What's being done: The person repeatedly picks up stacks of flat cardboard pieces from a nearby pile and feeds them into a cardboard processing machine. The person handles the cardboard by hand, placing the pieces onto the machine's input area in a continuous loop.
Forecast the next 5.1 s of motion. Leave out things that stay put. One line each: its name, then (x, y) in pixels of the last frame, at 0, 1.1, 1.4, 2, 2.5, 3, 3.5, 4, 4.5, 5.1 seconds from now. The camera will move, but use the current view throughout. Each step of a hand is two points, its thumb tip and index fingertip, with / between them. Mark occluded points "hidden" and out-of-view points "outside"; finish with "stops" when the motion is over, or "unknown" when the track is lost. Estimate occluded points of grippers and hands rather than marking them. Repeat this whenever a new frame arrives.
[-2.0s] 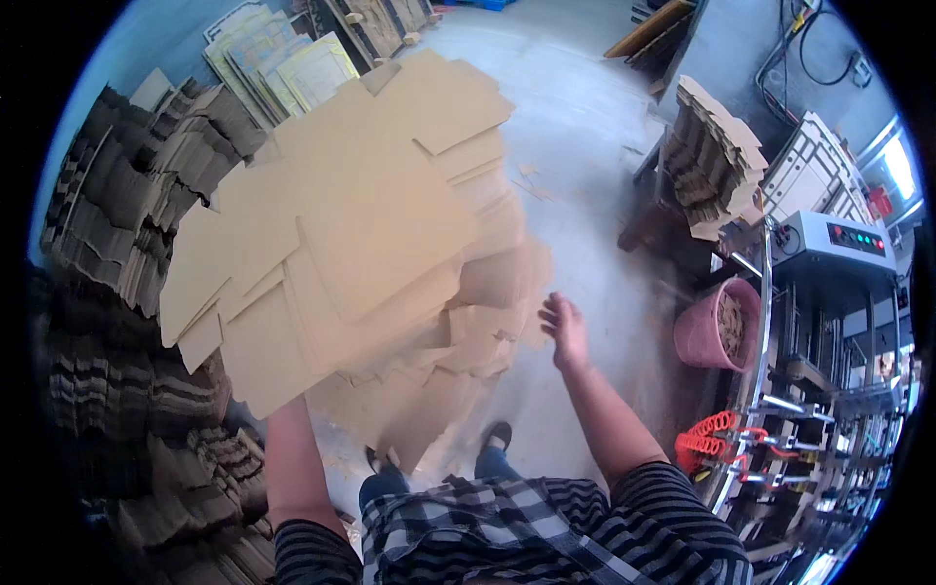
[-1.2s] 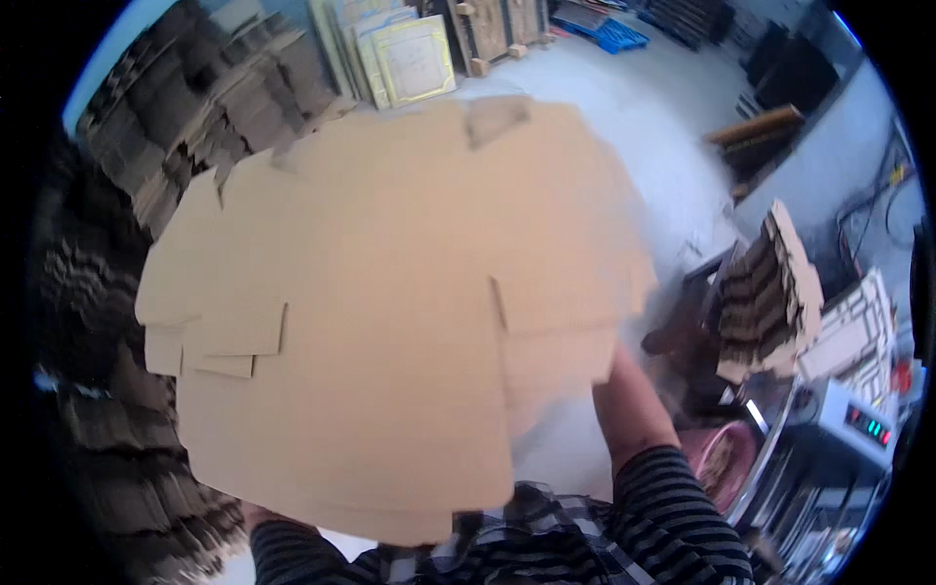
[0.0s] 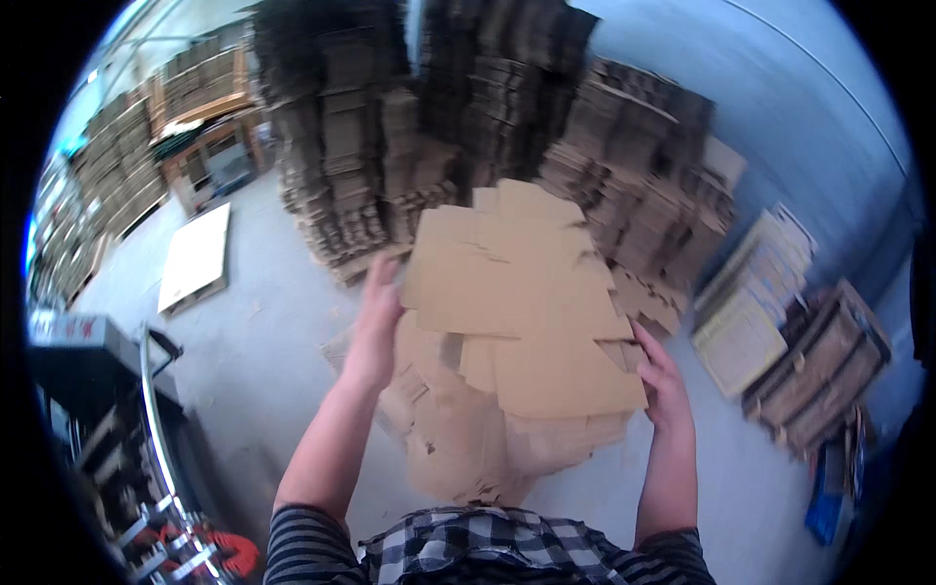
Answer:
stack of flat brown cardboard blanks: (519, 307) (546, 313) (515, 321) (510, 320) (551, 331) (560, 310) (565, 310) (555, 305) (546, 299) (505, 306)
single die-cut cardboard sheet: hidden hidden hidden (548, 303) (519, 279) (471, 135) hidden hidden hidden hidden
single die-cut cardboard sheet: hidden hidden hidden hidden hidden (566, 310) (550, 315) (575, 285) (542, 182) hidden
left hand: (384, 287)/(383, 257) (529, 444)/(467, 451) (604, 413)/(544, 433) (616, 409)/(560, 430) (583, 447)/(539, 435) (608, 409)/(550, 432) (591, 421)/(542, 436) (599, 472)/(537, 465) (592, 417)/(537, 439) (596, 417)/(545, 441)
right hand: (643, 363)/(635, 323) (602, 161)/(594, 166) (526, 188)/(516, 207) (530, 196)/(512, 199) (547, 170)/(531, 169) (533, 159)/(519, 184) (531, 211)/(522, 205) (555, 164)/(542, 161) (593, 167)/(601, 157) (540, 186)/(524, 191)

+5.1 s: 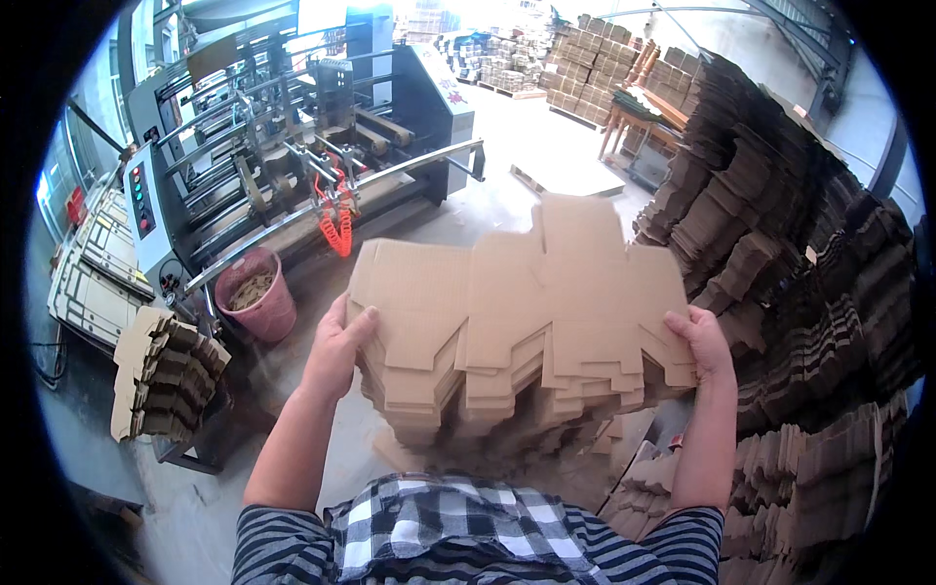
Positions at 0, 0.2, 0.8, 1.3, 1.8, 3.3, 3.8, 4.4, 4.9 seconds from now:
stack of flat brown cardboard blanks: (519, 310) (530, 275) (532, 321) (537, 302) (573, 291) (268, 183) (287, 141) (247, 132) (294, 65)
left hand: (374, 312)/(372, 288) (355, 302)/(347, 255) (357, 365)/(325, 249) (365, 359)/(287, 203) (489, 316)/(485, 249) (206, 200)/(195, 163) (246, 145)/(250, 130) (219, 130)/(214, 114) (221, 90)/(223, 85)
right hand: (669, 316)/(662, 312) (698, 308)/(701, 284) (677, 350)/(687, 294) (668, 342)/(681, 300) (721, 290)/(736, 267) (288, 188)/(294, 182) (309, 171)/(326, 154) (244, 160)/(259, 148) (325, 64)/(331, 66)

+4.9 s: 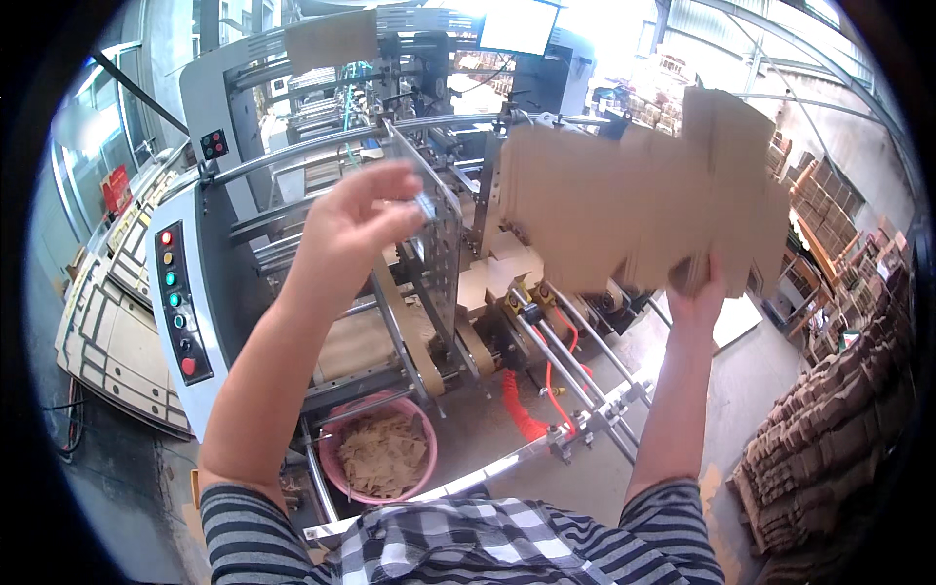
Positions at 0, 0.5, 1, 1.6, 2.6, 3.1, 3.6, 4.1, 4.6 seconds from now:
stack of flat brown cardboard blanks: (651, 205) (534, 197) (520, 252) (513, 265) (499, 268) (543, 252) hidden hidden hidden
left hand: (413, 208)/(409, 171) (441, 393)/(439, 370) (486, 364)/(487, 349) (486, 377)/(486, 367) (486, 413)/(484, 401) (520, 460)/(522, 453) outside unknown
right hand: (715, 245)/(700, 236) (572, 207)/(567, 213) (539, 246)/(541, 255) (563, 254)/(567, 271) (553, 249)/(547, 263) (666, 236)/(678, 255) unknown

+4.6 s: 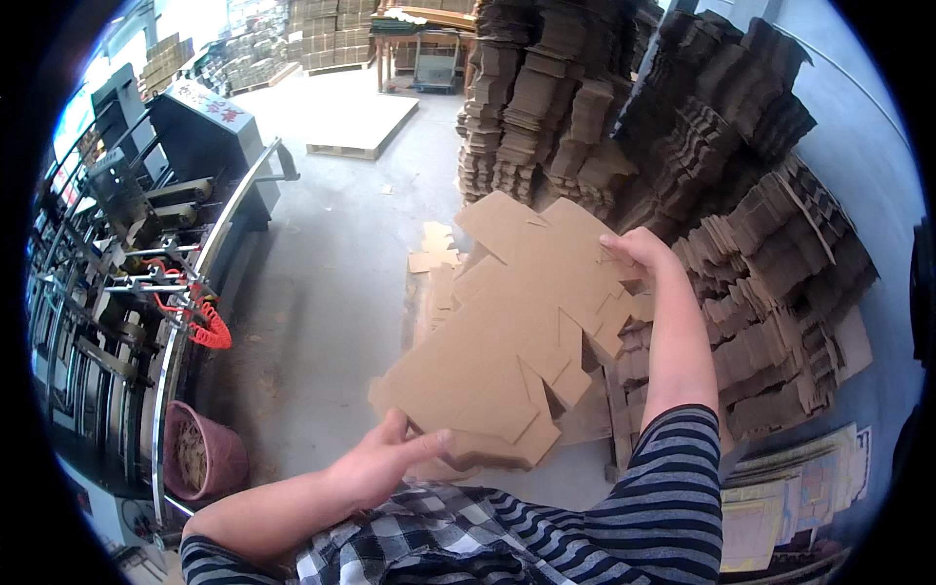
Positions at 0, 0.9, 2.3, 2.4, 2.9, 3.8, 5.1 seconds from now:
stack of flat brown cardboard blanks: (512, 329) (524, 294) (548, 258) (547, 254) (184, 247) (59, 214) (108, 265)
left hand: (443, 431)/(433, 415) (439, 433)/(420, 395) (571, 333)/(537, 285) (550, 324)/(517, 284) (155, 372)/(120, 314) unknown
right hand: (604, 240)/(617, 256) (638, 203)/(625, 193) (606, 253)/(603, 215) (615, 229)/(610, 195) (256, 203)/(260, 158) (75, 183)/(83, 172) (115, 231)/(127, 230)

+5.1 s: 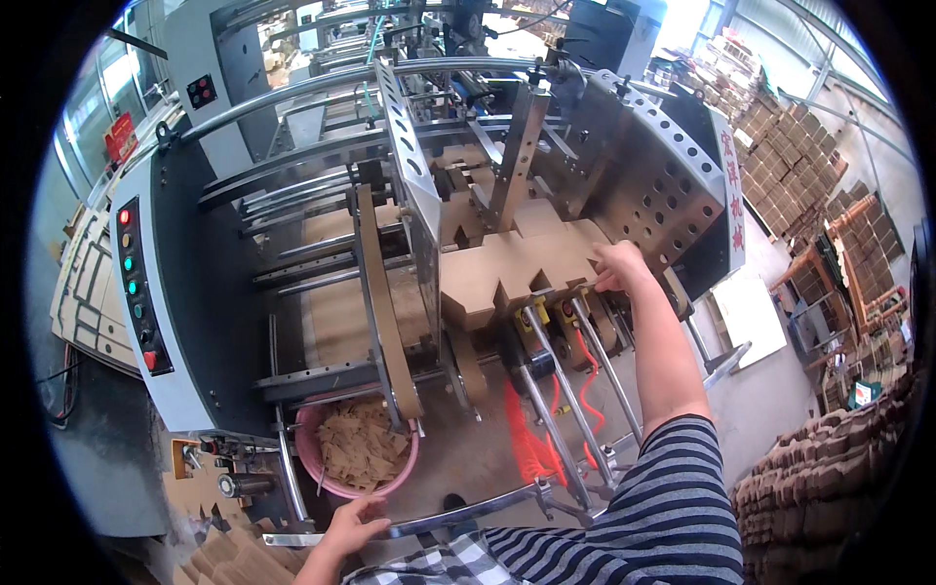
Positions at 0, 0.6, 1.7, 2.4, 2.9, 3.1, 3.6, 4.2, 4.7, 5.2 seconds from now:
left hand: (390, 525)/(385, 502) (414, 560)/(413, 540) unknown
right hand: (590, 247)/(599, 263) (647, 265)/(647, 279) unknown

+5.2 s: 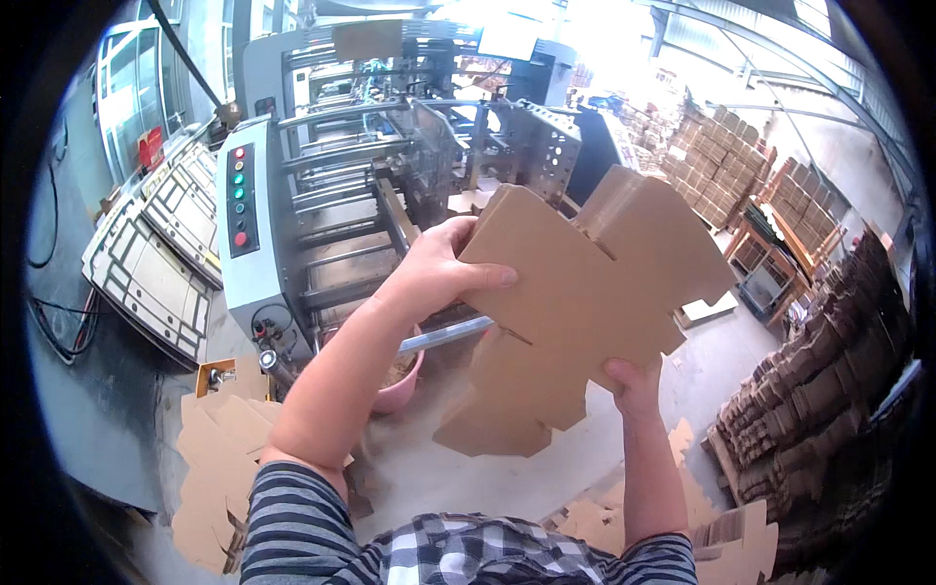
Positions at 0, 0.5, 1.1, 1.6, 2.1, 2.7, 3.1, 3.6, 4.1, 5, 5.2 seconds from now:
stack of flat brown cardboard blanks: (570, 307) (490, 196) (532, 116) (490, 177) (493, 185) (487, 192) (489, 194) (486, 198) hidden hidden hidden
stack of flat brown cardboard blanks: (219, 468) (219, 468) (219, 468) (219, 468) (219, 468) (219, 468) (219, 468) (219, 468) (219, 468) (251, 465) (245, 457)
left hand: (510, 281)/(493, 226) (426, 208)/(396, 169) (478, 138)/(470, 116) (427, 261)/(417, 256) (425, 288)/(419, 283) (427, 304)/(421, 301) (427, 308)/(421, 306) (433, 313)/(423, 313) (375, 277)/(364, 266) (198, 511)/(189, 531) (197, 511)/(186, 528)
right hand: (608, 362)/(621, 324) (485, 255)/(504, 232) (554, 118)/(558, 121) (506, 171)/(512, 177) (507, 174)/(516, 191) (498, 181)/(505, 202) (536, 176)/(540, 196) (527, 183)/(531, 201) (431, 123)/(423, 122) (267, 400)/(274, 402) (267, 387)/(272, 388)

